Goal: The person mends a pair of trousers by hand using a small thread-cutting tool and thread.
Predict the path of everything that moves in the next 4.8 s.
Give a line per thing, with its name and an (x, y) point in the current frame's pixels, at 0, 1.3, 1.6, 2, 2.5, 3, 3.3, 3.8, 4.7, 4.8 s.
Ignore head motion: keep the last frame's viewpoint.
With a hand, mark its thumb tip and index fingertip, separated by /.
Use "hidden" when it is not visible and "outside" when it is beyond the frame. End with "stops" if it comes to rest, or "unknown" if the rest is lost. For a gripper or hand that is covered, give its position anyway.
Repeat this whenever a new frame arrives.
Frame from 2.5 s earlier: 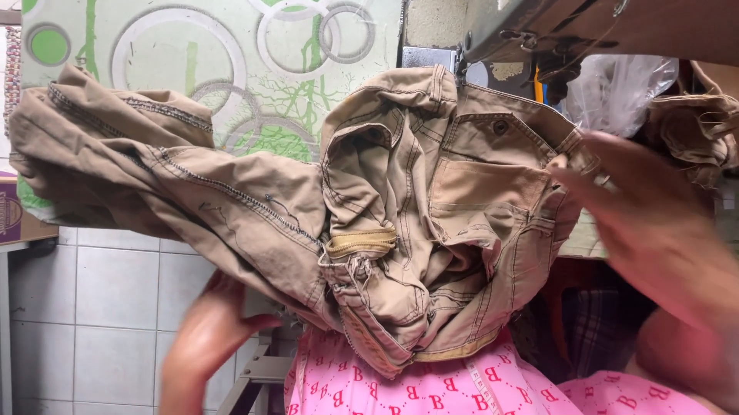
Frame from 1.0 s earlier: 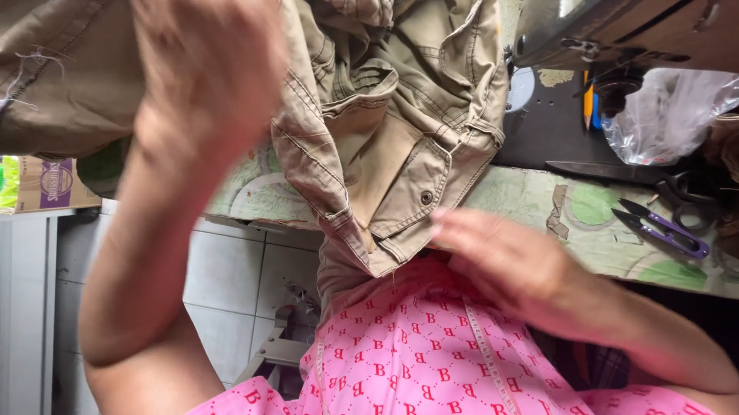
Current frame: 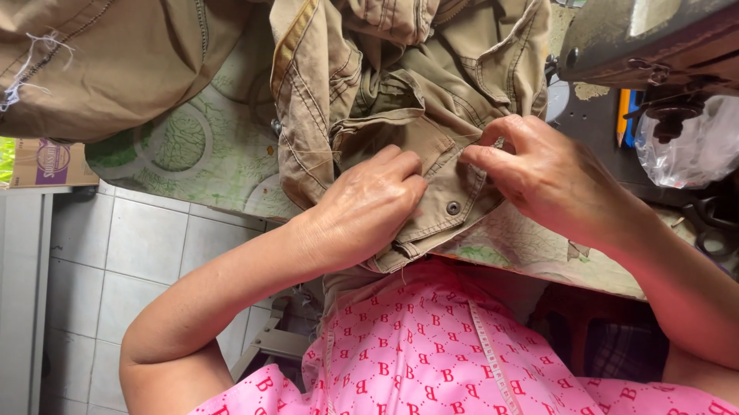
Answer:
khaki trousers: (358, 86) (369, 82) (370, 88) (374, 83) (377, 81) (400, 71) (417, 60) (392, 56) (382, 62) (385, 62)
purple thread snips: (694, 250) (694, 250) (694, 250) (694, 250) (694, 250) (694, 250) (694, 250) (673, 221) (519, 130) (503, 120)
left hand: (408, 195)/(400, 203) (387, 179)/(406, 173) (373, 201)/(408, 163) (390, 183)/(433, 144) (462, 151)/(459, 149) (476, 138)/(474, 132) (467, 122)/(469, 119) (464, 115)/(458, 115) (462, 121)/(461, 117) (467, 109)/(459, 110)
right hand: (507, 165)/(465, 159) (476, 193)/(453, 167) (480, 188)/(459, 154) (499, 171)/(482, 145) (586, 193)/(579, 171) (672, 214)/(665, 196) outside (698, 214)/(681, 199) (471, 134)/(495, 136) (499, 127)/(528, 140)

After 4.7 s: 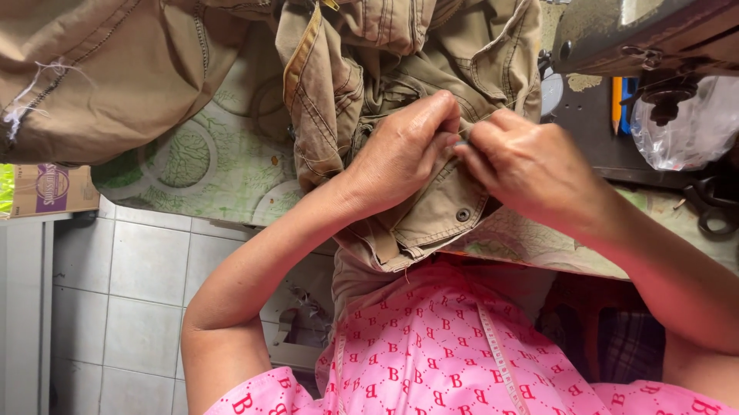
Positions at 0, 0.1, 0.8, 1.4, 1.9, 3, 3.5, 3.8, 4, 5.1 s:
khaki trousers: (364, 86) (367, 88) (362, 67) (346, 38) (352, 38) (349, 42) (343, 45) (343, 44) (347, 45) (351, 52)
purple thread snips: (504, 143) (488, 134) (514, 125) (512, 132) (493, 134) (494, 139) (493, 140) (495, 139) (496, 140) (508, 146)
left hand: (446, 138)/(445, 136) (450, 127)/(442, 130) (419, 127)/(439, 109) (455, 90)/(451, 76) (471, 104)/(459, 80) (468, 103)/(458, 84) (459, 104)/(450, 86) (460, 108)/(452, 88) (468, 107)/(460, 90) (466, 101)/(462, 94)
right hand: (458, 149)/(481, 149) (484, 141)/(513, 153) (485, 130)/(484, 99) (471, 145)/(484, 125) (464, 132)/(475, 132) (468, 135)/(478, 139) (468, 135)/(479, 140) (468, 135)/(479, 140) (469, 134)/(479, 141) (484, 145)/(493, 137)

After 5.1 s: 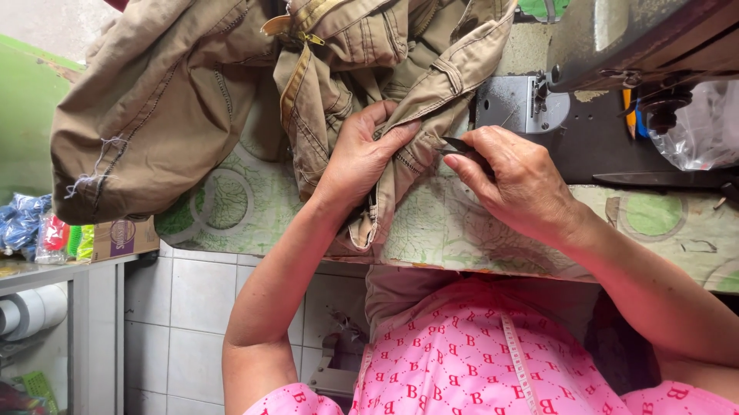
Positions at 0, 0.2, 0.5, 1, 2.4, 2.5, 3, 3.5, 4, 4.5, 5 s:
khaki trousers: (316, 92) (316, 94) (318, 96) (318, 96) (315, 94) (316, 92) (306, 91) (303, 84) (312, 91) (317, 90) (307, 90)
purple thread snips: (469, 153) (464, 154) (465, 155) (466, 153) (484, 131) (481, 135) (495, 137) (492, 129) (471, 141) (452, 141) (506, 142)
left hand: (422, 119)/(420, 113) (425, 124)/(421, 117) (427, 126)/(424, 118) (427, 129)/(426, 121) (411, 114)/(412, 107) (414, 114)/(413, 107) (411, 121)/(397, 96) (404, 109)/(389, 89) (406, 113)/(395, 89) (416, 118)/(404, 91) (430, 143)/(413, 110)
right hand: (449, 156)/(459, 147) (448, 156)/(458, 151) (448, 154)/(458, 154) (449, 155)/(458, 152) (465, 130)/(472, 131) (443, 143)/(453, 125) (465, 151)/(471, 169) (453, 139)/(452, 137) (446, 147)/(454, 132) (442, 146)/(450, 140) (512, 159)/(510, 126)

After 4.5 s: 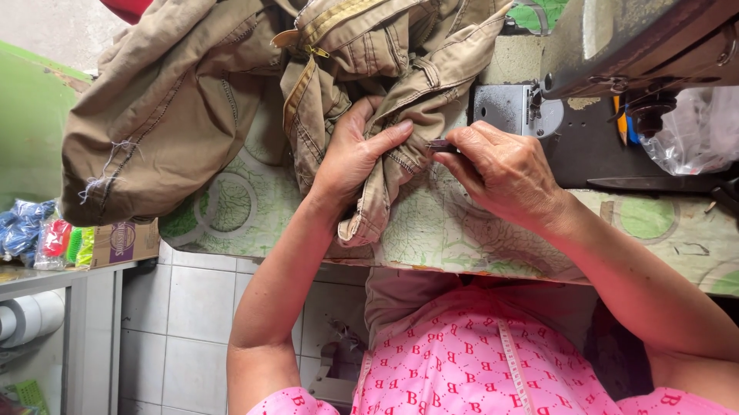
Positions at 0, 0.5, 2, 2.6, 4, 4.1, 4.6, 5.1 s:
khaki trousers: (319, 98) (310, 97) (318, 136) (316, 146) (316, 145) (315, 143) (320, 139) (327, 134)
purple thread snips: (448, 146) (499, 148) (560, 173) stops
left hand: (413, 125)/(402, 100) (427, 148)/(411, 117) (320, 241)/(336, 228) (328, 244)/(330, 243) (331, 208)/(328, 224) (327, 212)/(327, 225) (336, 276)/(348, 270) (453, 400)/(456, 400)
right hand: (439, 151)/(446, 145) (505, 163)/(502, 132) (397, 207)/(363, 159) (412, 239)/(363, 202) (385, 269)/(374, 222) (384, 269)/(374, 222) (394, 250)/(373, 221) (441, 160)/(426, 164)

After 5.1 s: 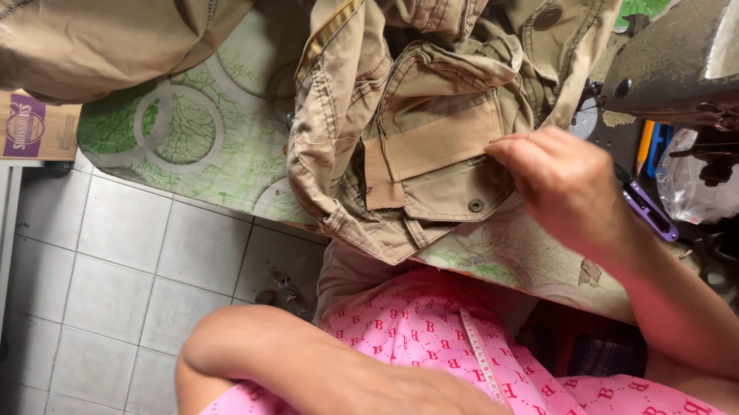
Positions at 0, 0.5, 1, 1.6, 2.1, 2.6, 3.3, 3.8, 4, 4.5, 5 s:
khaki trousers: (381, 81) (363, 73) (353, 64) (346, 57) (342, 55) (347, 59) (347, 56) (357, 50) (360, 48) (366, 49) (368, 47)
left hand: (472, 414)/outside (516, 390)/(540, 408) (354, 131)/(393, 101) (403, 104)/(422, 72) (402, 58)/(413, 82) (436, 108)/(443, 97) (480, 180)/(471, 107) (440, 120)/(469, 128) (489, 124)/(462, 126) (470, 112)/(474, 116) (459, 95)/(464, 73)
right hand: (510, 152)/(493, 152) (414, 172)/(403, 151) (452, 129)/(446, 120) (463, 107)/(456, 109) (465, 102)/(465, 104) (455, 131)/(461, 111) (478, 131)/(468, 112) (454, 123)/(460, 122) (461, 124)/(466, 122) (462, 118)/(474, 119) (468, 112)/(471, 112)

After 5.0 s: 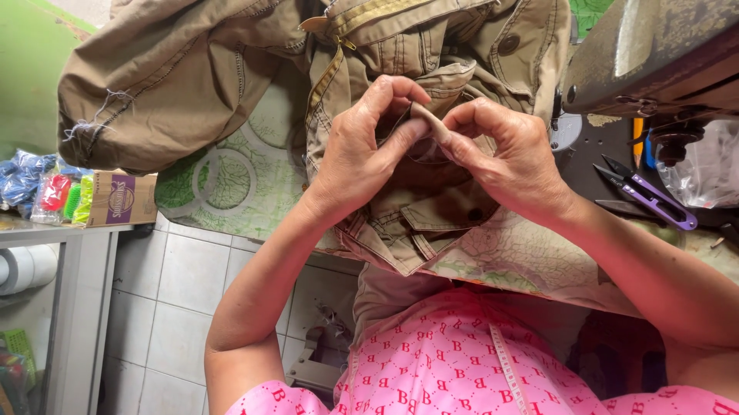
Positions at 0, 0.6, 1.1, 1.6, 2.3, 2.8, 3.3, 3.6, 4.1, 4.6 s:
left hand: (425, 123)/(424, 105) (423, 124)/(424, 115) (444, 132)/(429, 124) (432, 130)/(431, 125) (428, 139)/(428, 146) (436, 148)/(432, 150) (427, 144)/(430, 145) (382, 159)/(422, 109) (414, 139)/(422, 124) (407, 148)/(423, 144)

